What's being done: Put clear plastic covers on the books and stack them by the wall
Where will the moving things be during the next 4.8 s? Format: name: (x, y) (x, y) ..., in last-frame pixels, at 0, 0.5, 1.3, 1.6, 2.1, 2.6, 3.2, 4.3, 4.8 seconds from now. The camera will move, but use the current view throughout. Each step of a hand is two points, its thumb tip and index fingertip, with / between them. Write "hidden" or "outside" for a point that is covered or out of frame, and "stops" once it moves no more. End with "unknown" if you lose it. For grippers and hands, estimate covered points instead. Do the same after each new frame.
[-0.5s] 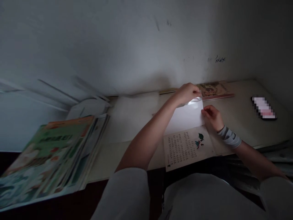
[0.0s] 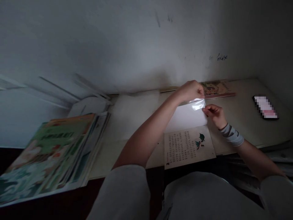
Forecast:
yellow illustrated storybook: (188, 132) (189, 130) (189, 128) (189, 129) (189, 127) (187, 128) (184, 127) (184, 130) (189, 133)
clear plastic book cover: (190, 125) (190, 125) (189, 123) (190, 123) (189, 122) (188, 124) (185, 124) (184, 130) (189, 133)
left hand: (202, 97)/(201, 100) (206, 97)/(205, 86) (170, 120)/(165, 127) (173, 121)/(171, 124) (171, 122)/(170, 124) (168, 117)/(166, 115) (210, 121)/(210, 119) (204, 119)/(210, 115) (185, 135)/(183, 120)
right hand: (203, 109)/(206, 113) (203, 118)/(205, 116) (201, 118)/(200, 115) (203, 117)/(201, 115) (205, 118)/(208, 120) (205, 116)/(210, 121) (209, 117)/(208, 117) (207, 123)/(205, 122) (205, 128)/(200, 115)

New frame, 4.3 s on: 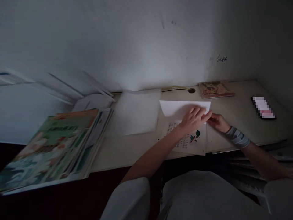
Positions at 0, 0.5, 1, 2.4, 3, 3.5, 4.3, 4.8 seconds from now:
yellow illustrated storybook: (184, 126) (188, 130) (189, 131) (200, 113) (193, 122) (193, 124) (204, 121) (205, 121)
clear plastic book cover: (184, 126) (188, 130) (189, 131) (186, 136) (187, 123) (187, 125) (200, 121) (201, 122)
left hand: (204, 117)/(209, 113) (185, 131)/(183, 117) (180, 133)/(177, 120) (172, 116)/(177, 116) (176, 120)/(176, 122) (174, 123)/(174, 125) (199, 129)/(195, 118) (206, 138)/(200, 123)
right hand: (206, 121)/(204, 120) (204, 125)/(199, 113) (202, 139)/(199, 121) (211, 124)/(209, 119) (201, 119)/(204, 115) (201, 119)/(207, 121) (212, 118)/(212, 115) (214, 114)/(211, 112)

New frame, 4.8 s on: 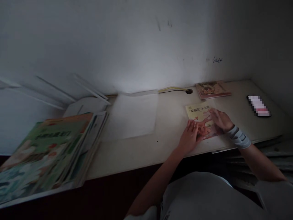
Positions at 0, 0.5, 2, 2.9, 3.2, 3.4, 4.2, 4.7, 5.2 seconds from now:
yellow illustrated storybook: (204, 121) (204, 119) (197, 127) (203, 126) (203, 125) (204, 127) (208, 122) (220, 124) (219, 126)
clear plastic book cover: (200, 122) (200, 121) (176, 129) (180, 130) (180, 129) (181, 130) (188, 125) (199, 126) (196, 129)
left hand: (205, 137)/(199, 123) (204, 135)/(199, 122) (168, 121)/(169, 111) (176, 129)/(178, 119) (179, 130)/(179, 120) (180, 131)/(179, 120) (191, 112)/(191, 114) (201, 123)/(201, 119) (200, 127)/(199, 125)

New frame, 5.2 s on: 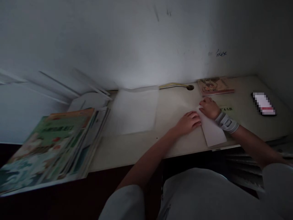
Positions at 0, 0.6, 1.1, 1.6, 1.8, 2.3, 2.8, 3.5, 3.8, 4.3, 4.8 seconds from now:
yellow illustrated storybook: (220, 124) (220, 124) (219, 126) (217, 125) (218, 125) (218, 123) (216, 124) (216, 126) (215, 125) (214, 126) (217, 129)
clear plastic book cover: (196, 127) (194, 127) (192, 126) (192, 127) (192, 127) (192, 129) (191, 131) (189, 128) (189, 127) (189, 128) (189, 130)
left hand: (200, 125)/(200, 123) (197, 135)/(200, 122) (195, 133)/(199, 122) (196, 134)/(200, 121) (196, 134)/(200, 124) (196, 135)/(200, 122) (196, 136)/(196, 118) (195, 136)/(190, 116) (195, 135)/(189, 116) (196, 137)/(190, 117) (196, 139)/(192, 118)
right hand: (200, 109)/(200, 105) (202, 108)/(202, 107) (199, 110)/(199, 107) (198, 106)/(197, 103) (198, 110)/(196, 106) (208, 138)/(203, 126) (199, 139)/(200, 124) (198, 120)/(200, 112) (199, 123)/(200, 119) (198, 107)/(201, 109) (198, 108)/(200, 110)

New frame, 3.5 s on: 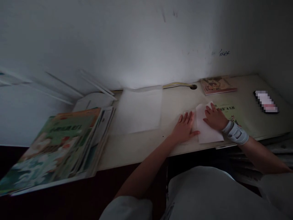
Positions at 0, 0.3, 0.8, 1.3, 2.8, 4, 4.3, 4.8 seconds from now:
yellow illustrated storybook: (220, 123) (219, 123) (218, 124) (220, 127) (215, 128) (203, 125) (206, 118) (205, 119)
clear plastic book cover: (194, 126) (194, 125) (193, 126) (194, 128) (203, 129) (213, 129) (215, 116) (211, 116)
left hand: (200, 134)/(194, 114) (200, 133)/(194, 115) (201, 134)/(194, 115) (201, 137)/(197, 117) (198, 131)/(193, 113) (174, 140)/(182, 126) (204, 127)/(204, 112) (189, 112)/(189, 114)
right hand: (202, 118)/(203, 110) (204, 121)/(204, 117) (202, 106)/(204, 107) (201, 107)/(203, 109) (198, 137)/(205, 118) (224, 111)/(213, 115) (235, 105)/(227, 103) (220, 119)/(215, 115)

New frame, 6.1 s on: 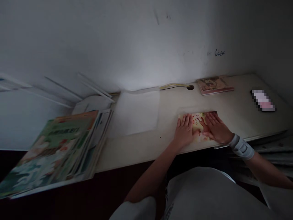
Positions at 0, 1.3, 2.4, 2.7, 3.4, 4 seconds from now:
yellow illustrated storybook: (199, 128) (193, 112) (194, 121) stops
clear plastic book cover: (199, 125) (193, 108) (196, 132) (196, 131) (197, 133) (197, 134)
left hand: (198, 130)/(192, 116) (173, 99)/(174, 100) (182, 145)/(182, 146) (204, 155)/(205, 146) (197, 153)/(199, 145) (180, 152)/(180, 147)
right hand: (203, 134)/(204, 117) (203, 95)/(205, 90) (215, 137)/(218, 138) (215, 137)/(218, 138) (212, 150)/(209, 144) (221, 145)/(216, 141)

